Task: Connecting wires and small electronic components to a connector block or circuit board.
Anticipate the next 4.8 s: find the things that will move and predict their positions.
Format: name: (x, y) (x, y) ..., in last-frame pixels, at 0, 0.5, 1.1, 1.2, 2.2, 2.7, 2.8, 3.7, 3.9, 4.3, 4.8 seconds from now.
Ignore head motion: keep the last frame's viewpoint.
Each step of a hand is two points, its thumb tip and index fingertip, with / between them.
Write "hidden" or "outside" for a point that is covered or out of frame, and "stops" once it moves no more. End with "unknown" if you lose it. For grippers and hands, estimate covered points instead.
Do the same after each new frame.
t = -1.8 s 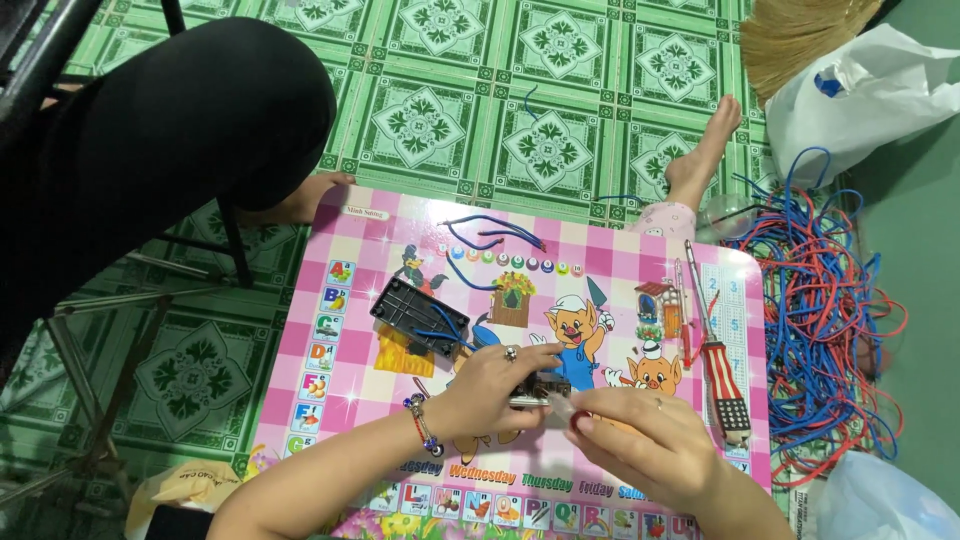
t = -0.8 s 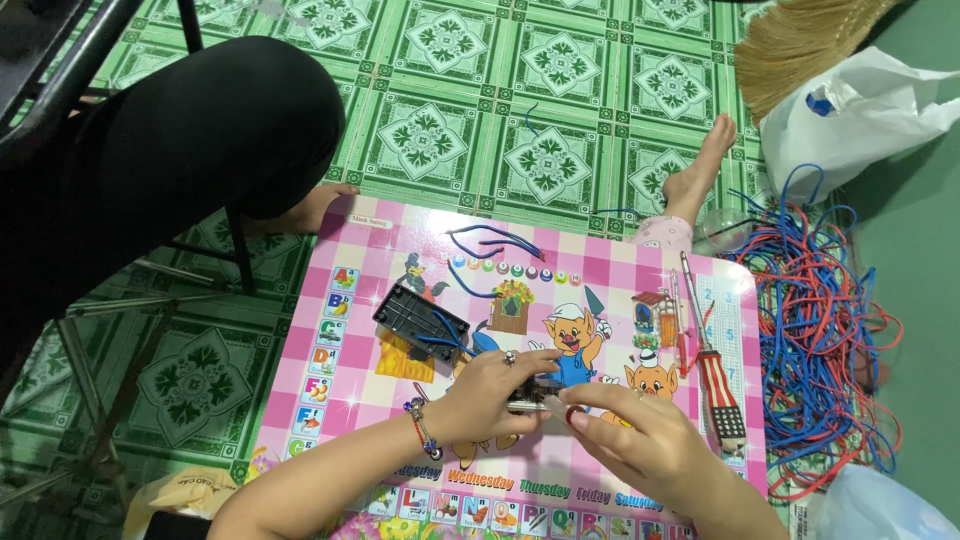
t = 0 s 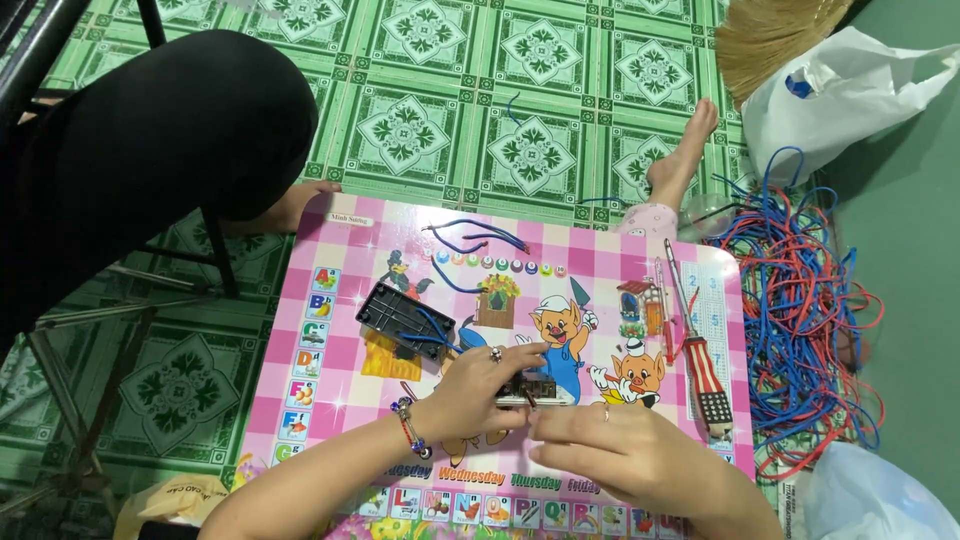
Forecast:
clear-handled tester screwdriver with red cap: (535, 415) (530, 418) hidden hidden (751, 378) hidden hidden hidden hidden hidden (608, 384)
right hand: (565, 471)/(540, 448) (567, 467)/(539, 445) (542, 458)/(538, 436) (539, 458)/(537, 436) (806, 418)/(831, 392) (685, 371)/(676, 359) (666, 370)/(658, 352) (626, 363)/(624, 357) (621, 363)/(618, 356) (612, 361)/(614, 354) (609, 374)/(609, 363)

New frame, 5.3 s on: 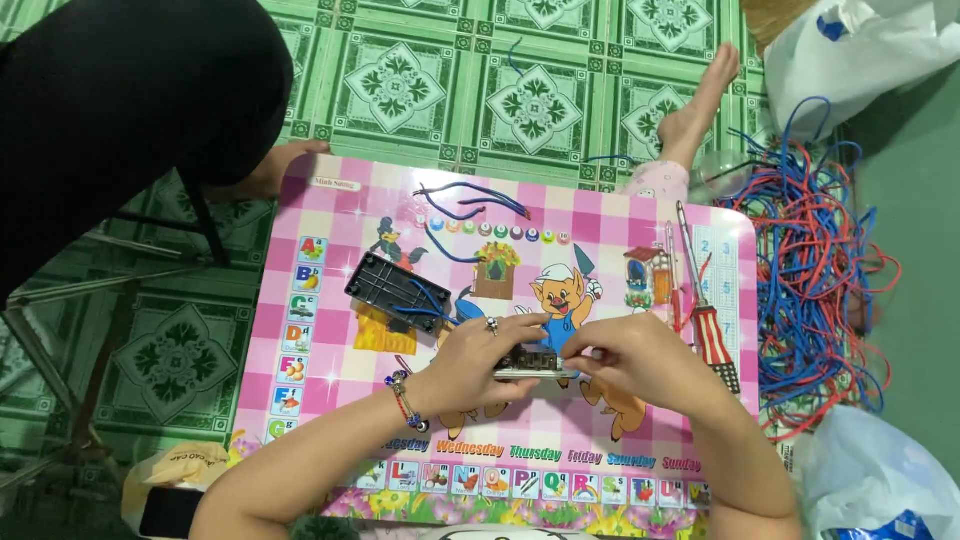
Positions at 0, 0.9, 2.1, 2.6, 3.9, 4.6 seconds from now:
right hand: (582, 363)/(571, 358) (561, 362)/(562, 360) (556, 361)/(557, 358) (555, 365)/(560, 359) (560, 360)/(556, 359) (560, 356)/(554, 357)

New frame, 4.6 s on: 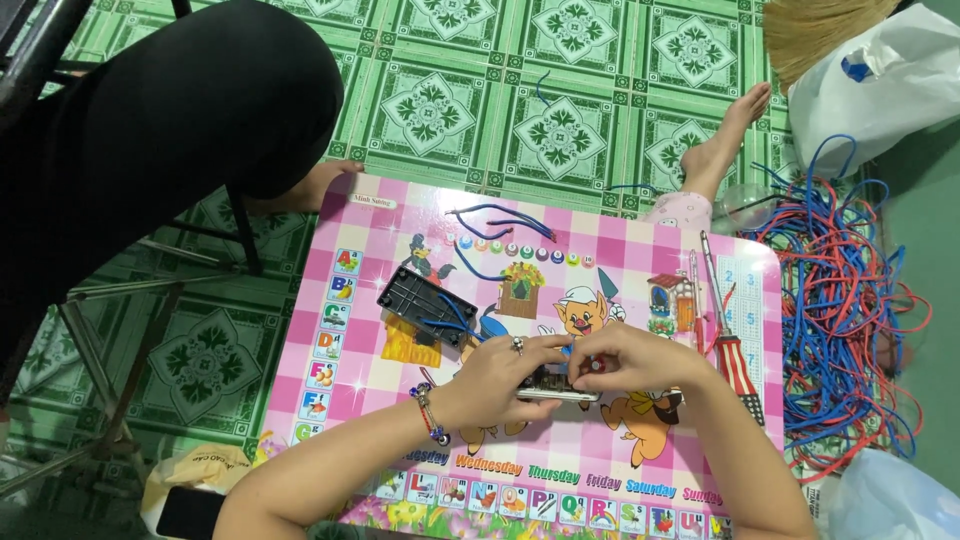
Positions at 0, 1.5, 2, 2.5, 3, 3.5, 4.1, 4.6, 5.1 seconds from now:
clear-handled tester screwdriver with red cap: (618, 372) (628, 379) (652, 357) (679, 332) (665, 342) (668, 380) (640, 380) (650, 366) (650, 369)
short red wire: hidden hidden hidden (620, 344) (611, 337) (612, 385) (613, 370) hidden hidden
left hand: (559, 401)/(562, 358) (560, 400)/(563, 361) (561, 402)/(564, 362) (560, 407)/(565, 369) (563, 406)/(571, 384) (563, 407)/(572, 388) (561, 408)/(570, 375) stops
right hand: (579, 381)/(574, 382) (582, 388)/(574, 388) (583, 386)/(582, 388) (651, 315)/(652, 313) (633, 348)/(635, 331) (633, 387)/(658, 364) (629, 380)/(607, 362) (602, 396)/(589, 398) (608, 389)/(595, 398)

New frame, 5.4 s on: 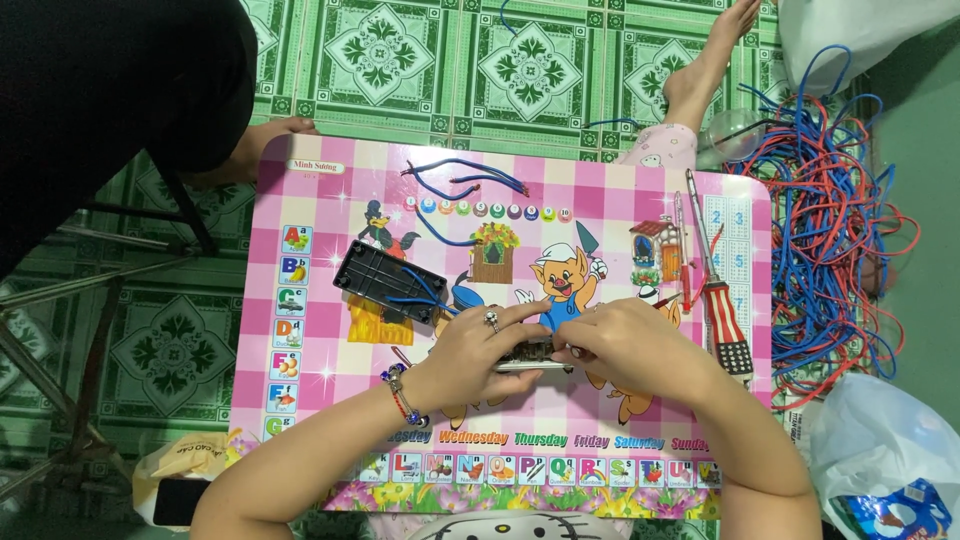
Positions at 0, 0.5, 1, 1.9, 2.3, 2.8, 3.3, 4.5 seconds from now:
clear-handled tester screwdriver with red cap: (624, 324) (623, 330) (624, 329) (626, 326) (613, 305) (675, 382) (631, 356) (582, 356)
right hand: (573, 345)/(574, 353) (570, 349)/(570, 351) (560, 346)/(570, 349) (599, 326)/(579, 309) (585, 313)/(583, 298) (618, 381)/(628, 375) (594, 343)/(632, 318) (583, 374)/(604, 354)

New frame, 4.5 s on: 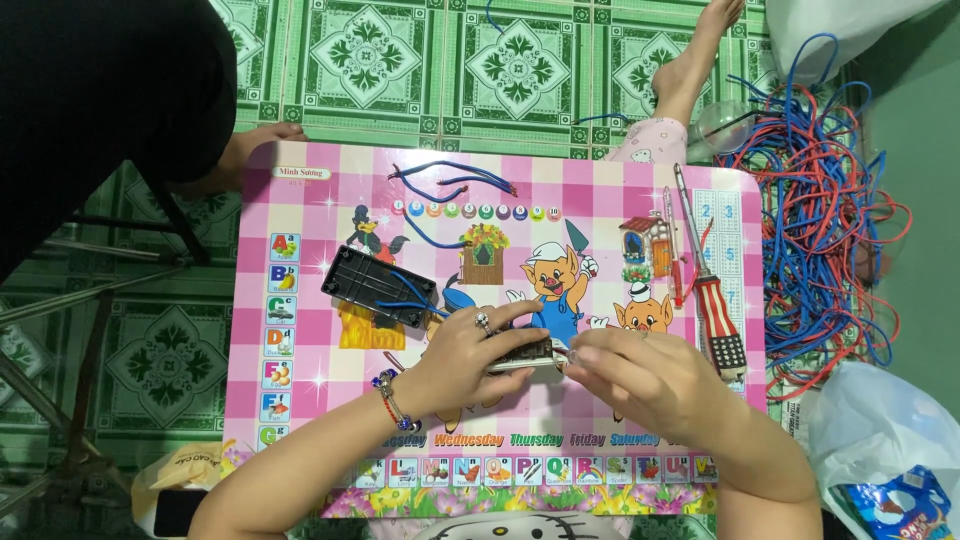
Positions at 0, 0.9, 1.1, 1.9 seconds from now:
clear-handled tester screwdriver with red cap: (573, 355) (570, 358) (570, 360) (551, 370)
right hand: (575, 373)/(594, 355) (572, 370)/(592, 358) (569, 374)/(585, 366) (559, 367)/(566, 346)

